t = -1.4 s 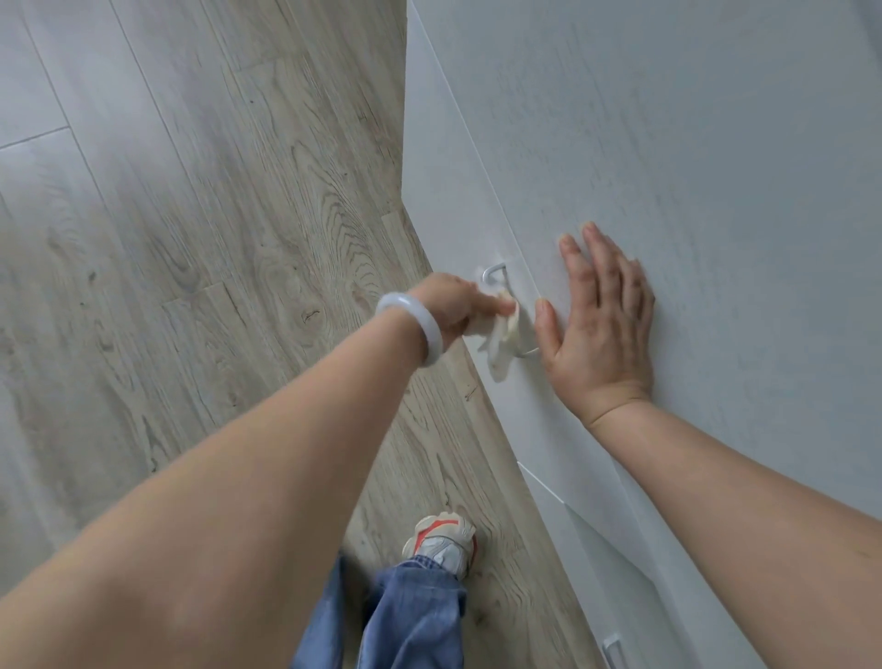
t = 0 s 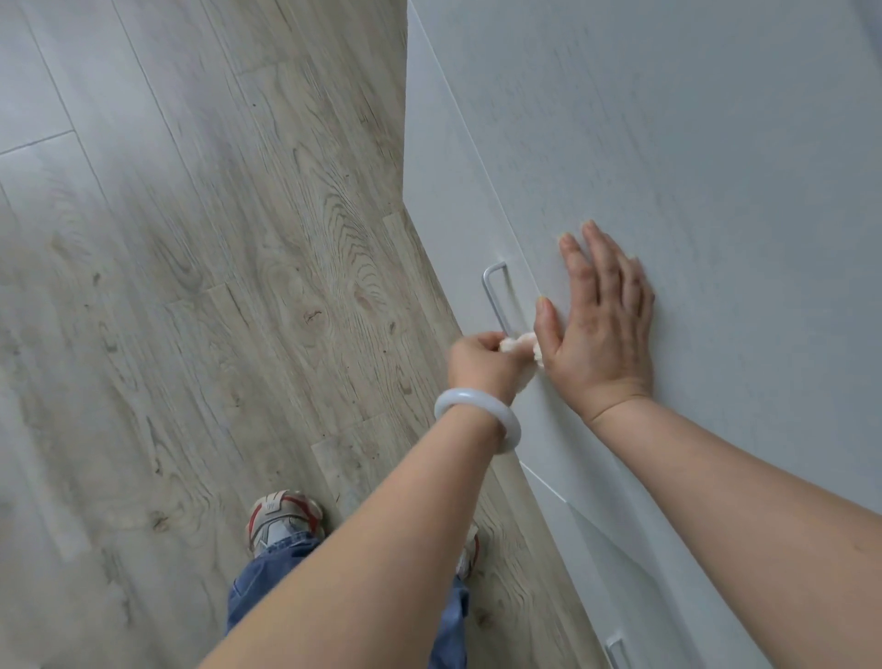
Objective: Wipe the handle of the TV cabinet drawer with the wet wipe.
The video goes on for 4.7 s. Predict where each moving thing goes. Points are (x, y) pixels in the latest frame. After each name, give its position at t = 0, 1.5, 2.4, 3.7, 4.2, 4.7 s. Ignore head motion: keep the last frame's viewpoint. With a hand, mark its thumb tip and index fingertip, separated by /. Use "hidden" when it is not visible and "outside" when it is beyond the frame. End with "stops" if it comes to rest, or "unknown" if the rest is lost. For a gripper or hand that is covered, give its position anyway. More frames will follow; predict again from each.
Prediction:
white wet wipe: (522, 348) (513, 350) (499, 297) (507, 320) (492, 284) (509, 333)
left hand: (535, 348)/(531, 357) (533, 345)/(509, 337) (504, 281)/(495, 281) (512, 303)/(508, 305) (495, 270)/(495, 263) (503, 313)/(502, 312)

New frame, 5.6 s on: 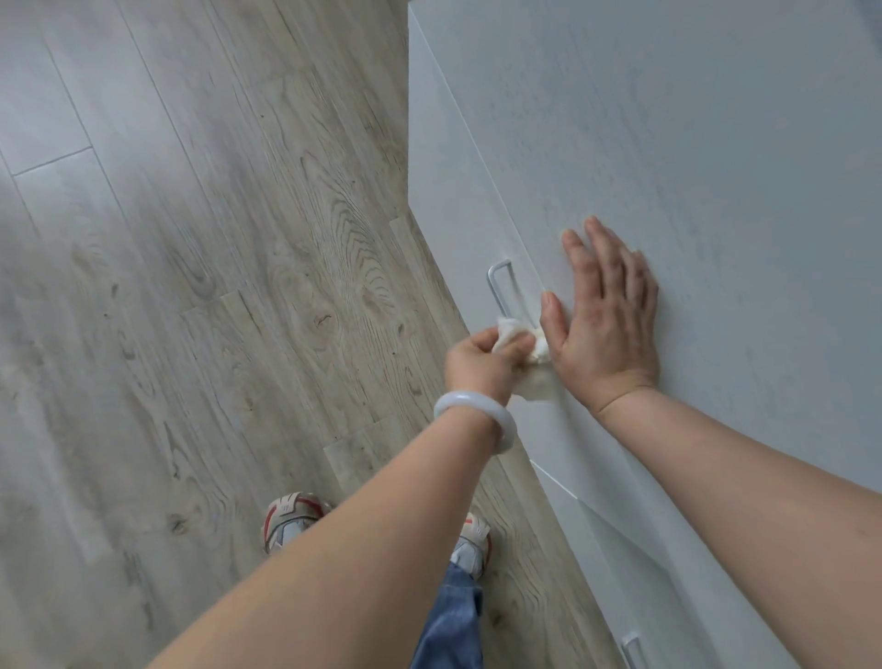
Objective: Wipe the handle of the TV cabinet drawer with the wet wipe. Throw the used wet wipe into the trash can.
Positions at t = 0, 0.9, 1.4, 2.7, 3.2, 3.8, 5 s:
white wet wipe: (525, 352) (469, 395) (602, 629) hidden hidden hidden hidden
left hand: (532, 339)/(530, 334) (472, 373)/(475, 359) (594, 584)/(637, 555) unknown
right hand: (554, 291)/(580, 230) (549, 298)/(571, 242) (700, 573)/(678, 473) unknown

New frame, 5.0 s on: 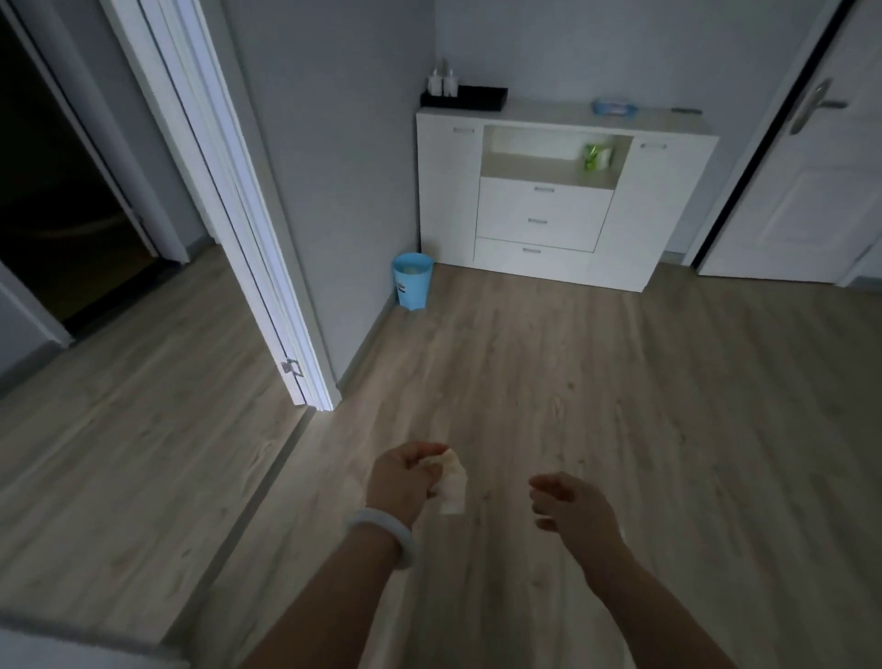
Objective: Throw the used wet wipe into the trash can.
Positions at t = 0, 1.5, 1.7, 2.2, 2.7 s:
white wet wipe: (449, 480) (456, 175) (449, 169) (434, 166) (419, 195)
left hand: (437, 473)/(450, 454) (452, 174)/(456, 172) (445, 168)/(447, 166) (430, 168)/(431, 167) (417, 194)/(417, 196)
right hand: (534, 500)/(528, 488) (459, 175)/(456, 174) (454, 169)/(451, 167) (443, 168)/(439, 168) (427, 190)/(427, 194)

